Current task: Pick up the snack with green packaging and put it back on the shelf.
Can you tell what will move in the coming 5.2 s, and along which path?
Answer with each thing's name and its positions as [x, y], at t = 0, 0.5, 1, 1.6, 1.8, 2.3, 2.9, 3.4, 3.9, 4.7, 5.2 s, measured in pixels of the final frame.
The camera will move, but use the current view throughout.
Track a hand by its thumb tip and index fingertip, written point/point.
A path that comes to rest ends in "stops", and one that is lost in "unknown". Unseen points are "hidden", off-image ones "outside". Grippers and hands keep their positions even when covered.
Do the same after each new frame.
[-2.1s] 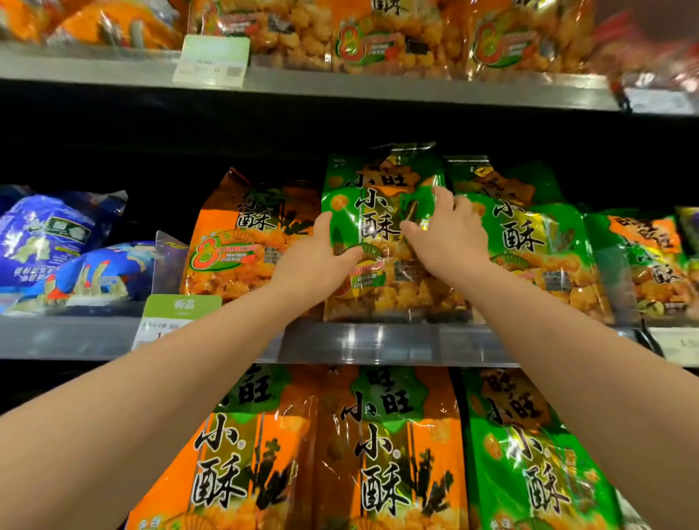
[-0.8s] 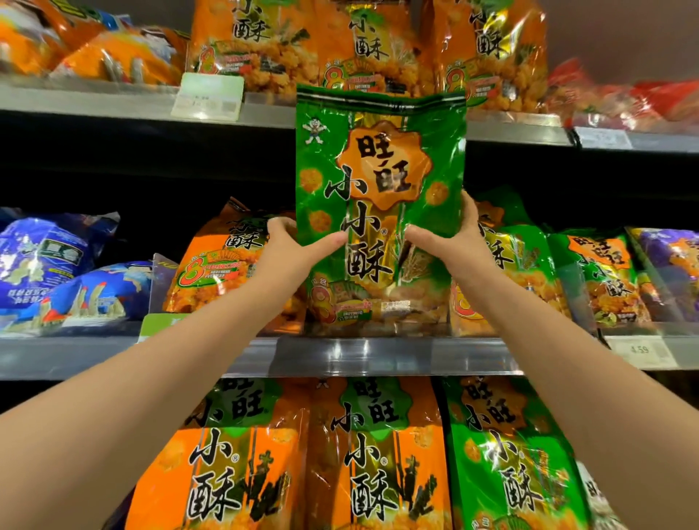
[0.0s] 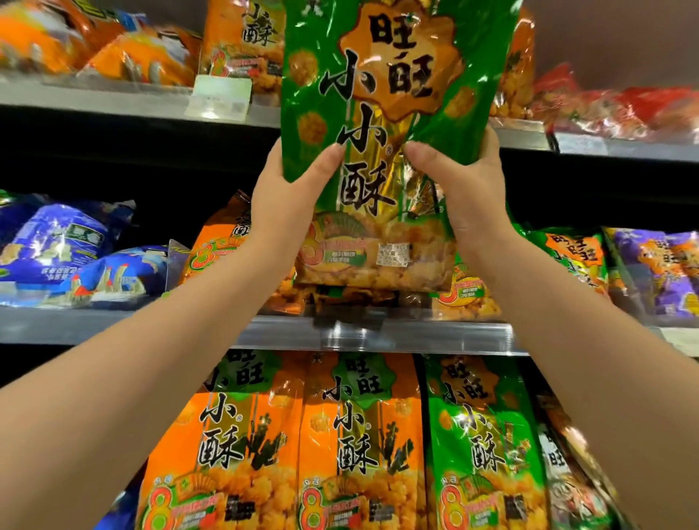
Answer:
green snack bag: [388, 142] [270, 252] [304, 500] [272, 462] [257, 471] [295, 496] [291, 491] [293, 498] [300, 500] [311, 491] [304, 494]
orange snack bag: [224, 448] [224, 448] [224, 448] [208, 444] [204, 442] [212, 442] [199, 446] [196, 453] [198, 453] [116, 500] outside
left hand: [338, 146]/[320, 133] [252, 266]/[235, 211] [171, 421]/[146, 398] [197, 426]/[181, 421] [195, 431]/[180, 414] [205, 424]/[192, 416] [204, 433]/[184, 393] [204, 446]/[151, 385] [205, 471]/[158, 393] [120, 506]/[39, 418] outside
right hand: [399, 149]/[447, 119] [363, 234]/[455, 217] [318, 512]/[399, 451] [285, 471]/[348, 420] [278, 481]/[334, 431] [308, 507]/[364, 455] [321, 487]/[338, 449] [310, 481]/[371, 419] [330, 477]/[386, 410] [340, 460]/[391, 421] [333, 461]/[392, 425]

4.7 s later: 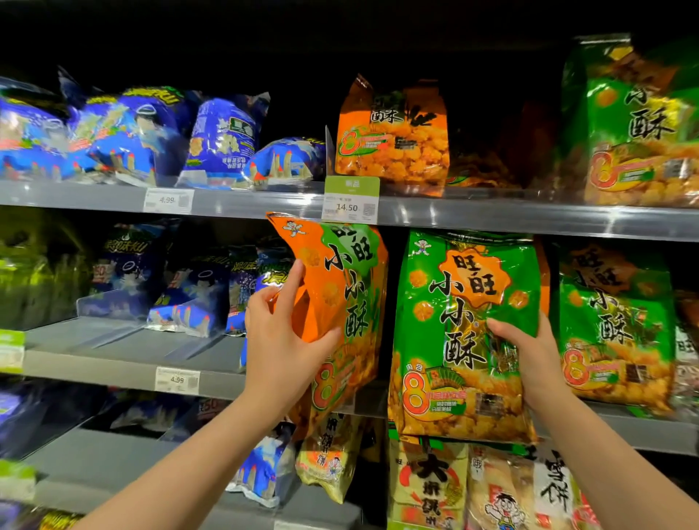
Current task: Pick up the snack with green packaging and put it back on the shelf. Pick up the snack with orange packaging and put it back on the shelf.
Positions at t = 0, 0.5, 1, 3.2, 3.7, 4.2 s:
green snack bag: [465, 337] [464, 336] [456, 342] [399, 304] [430, 206] [430, 206]
orange snack bag: [333, 322] [271, 303] [207, 241] [261, 202] [415, 207] [566, 81]
left hand: [342, 324]/[298, 257] [276, 352]/[211, 254] [216, 287]/[115, 181] [241, 238]/[139, 135] [389, 230]/[323, 136] [505, 99]/[435, 19]
right hand: [486, 318]/[527, 296] [482, 318]/[530, 298] [475, 339]/[530, 319] [416, 273]/[466, 246] [483, 209]/[493, 177] [605, 113]/[641, 85]

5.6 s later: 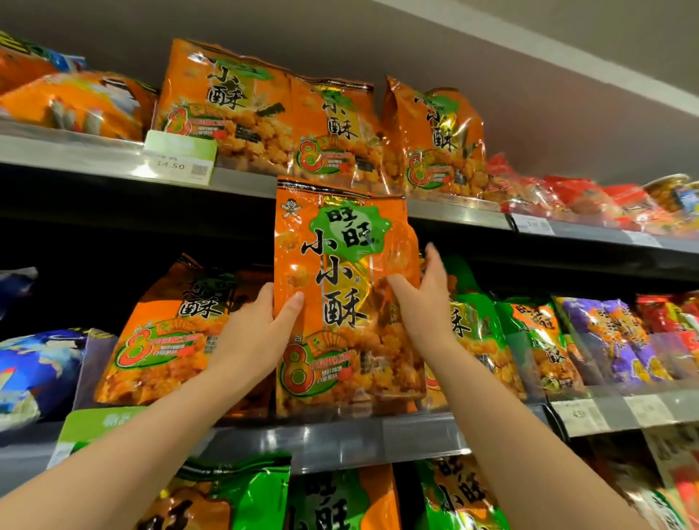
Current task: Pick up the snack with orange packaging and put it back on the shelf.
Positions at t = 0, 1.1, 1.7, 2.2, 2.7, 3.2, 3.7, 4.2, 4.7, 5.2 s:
orange snack bag: [347, 301] [344, 326] [342, 329] [346, 317] [345, 318] [340, 318] [354, 322] [351, 319] [355, 316] [346, 315]
crumpled orange snack bag: [180, 339] [180, 339] [180, 339] [180, 339] [215, 346] [216, 339] [215, 310] [216, 322] [216, 304] [212, 304]
left hand: [299, 291]/[291, 287] [341, 259]/[326, 234] [316, 252]/[294, 260] [302, 293]/[286, 261] [224, 279]/[211, 261] [164, 293]/[133, 281] [116, 284]/[112, 280] [131, 289]/[111, 276] [124, 272]/[118, 276] [121, 285]/[112, 281]
right hand: [388, 272]/[419, 243] [354, 250]/[365, 225] [357, 269]/[376, 253] [367, 293]/[378, 267] [367, 307]/[381, 281] [303, 319]/[308, 284] [274, 337]/[283, 297] [275, 365]/[284, 323] [276, 384]/[298, 341] [400, 317]/[422, 307]

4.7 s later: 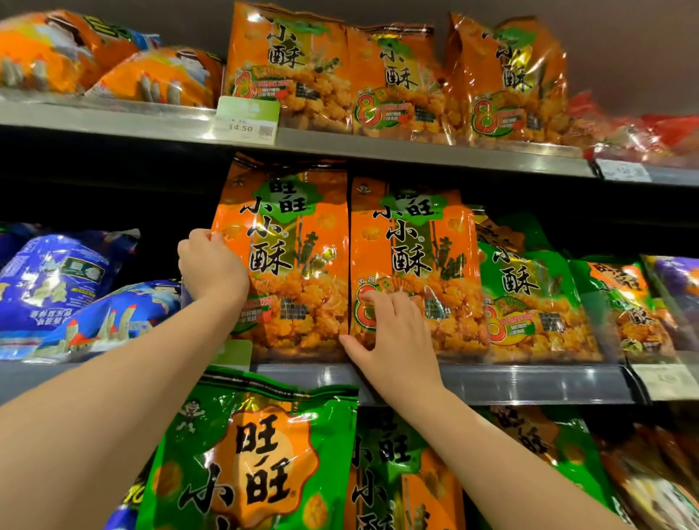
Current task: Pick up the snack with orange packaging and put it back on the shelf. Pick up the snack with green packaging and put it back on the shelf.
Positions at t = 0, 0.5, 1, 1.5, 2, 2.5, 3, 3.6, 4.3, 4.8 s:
green snack bag: [257, 459] [257, 459] [257, 459] [257, 459] [257, 459] [257, 459] [253, 528] [255, 529] outside outside
crumpled orange snack bag: [284, 260] [281, 260] [278, 256] [282, 268] [290, 289] [276, 293] stops
left hand: [209, 229]/[203, 234] [207, 240]/[199, 238] [201, 239]/[198, 238] [221, 237]/[199, 228] [254, 247]/[240, 220] [236, 374]/[210, 321] [199, 484]/[171, 436] [203, 481]/[200, 443] [229, 482]/[221, 462] [209, 447]/[192, 466]
right hand: [342, 330]/[361, 293] [462, 273]/[485, 263] [488, 287]/[475, 291] [467, 261]/[474, 273] [407, 271]/[422, 259] [325, 402]/[341, 363] [325, 519]/[343, 469] [421, 440]/[464, 413] [334, 438]/[342, 455] [324, 403]/[334, 421]

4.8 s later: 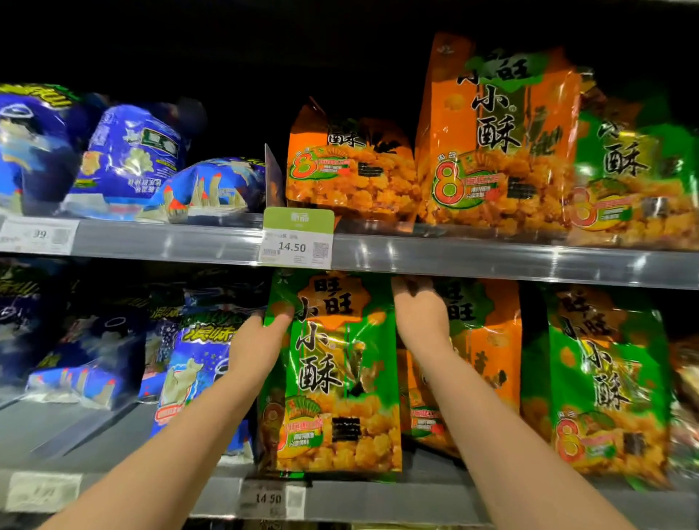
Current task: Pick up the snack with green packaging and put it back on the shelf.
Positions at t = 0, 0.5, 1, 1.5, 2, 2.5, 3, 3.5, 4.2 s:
green snack bag: [333, 374] [330, 353] stops
orange snack bag: [467, 366] [462, 368] [456, 365] [486, 386] [509, 414] [686, 488] outside outside outside
green snack bag: [631, 166] [631, 166] [631, 166] [631, 166] [631, 166] [631, 166] [631, 166] [631, 166] [617, 145]
left hand: [294, 305]/[279, 321] [427, 380]/[420, 325] [459, 374]/[418, 329] [443, 357]/[410, 326] [410, 326]/[434, 357] [627, 431]/[542, 357] outside/[686, 240] outside [630, 169]/[572, 143]
right hand: [397, 275]/[404, 294] [488, 341]/[517, 326] [479, 348]/[496, 376] [529, 333]/[545, 365] [579, 412]/[599, 464] outside outside outside outside

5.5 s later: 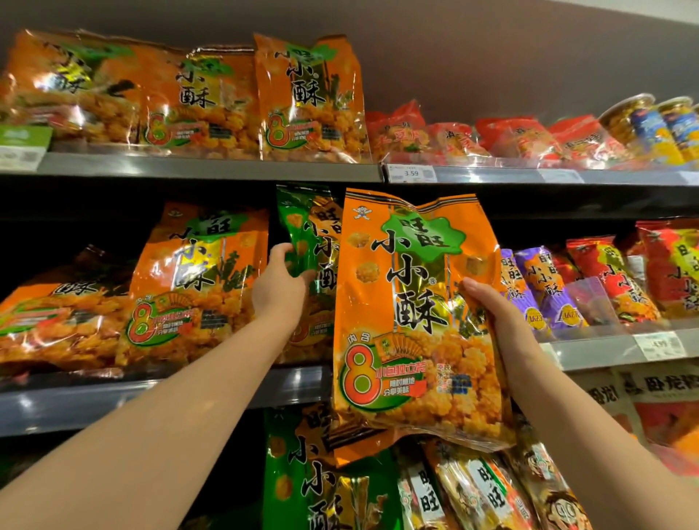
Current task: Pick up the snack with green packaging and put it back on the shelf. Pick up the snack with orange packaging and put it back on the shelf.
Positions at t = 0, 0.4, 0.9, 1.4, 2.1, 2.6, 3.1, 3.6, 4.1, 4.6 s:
orange snack bag: [421, 319] [422, 316] [451, 324] [484, 270] [349, 233] [327, 257] [336, 263] [331, 270] [325, 280] [310, 284]
green snack bag: [311, 268] [323, 249] [349, 231] [292, 196] [81, 209] [101, 231] [132, 250] [133, 265] [123, 266] [108, 270]
left hand: [309, 264]/[292, 244] [311, 249]/[308, 238] [352, 262]/[326, 207] [262, 212]/[223, 153] [7, 197]/outside [35, 225]/[14, 204] [73, 242]/[50, 218] [65, 254]/[51, 224] [62, 257]/[39, 234] [39, 263]/[23, 242]
right hand: [460, 287]/[445, 287] [464, 290]/[450, 294] [506, 294]/[484, 300] [543, 259]/[520, 249] [383, 210]/[388, 210] [354, 235]/[355, 236] [354, 237]/[398, 204] [276, 220]/[299, 194] [314, 239]/[332, 218] [324, 262]/[334, 237]

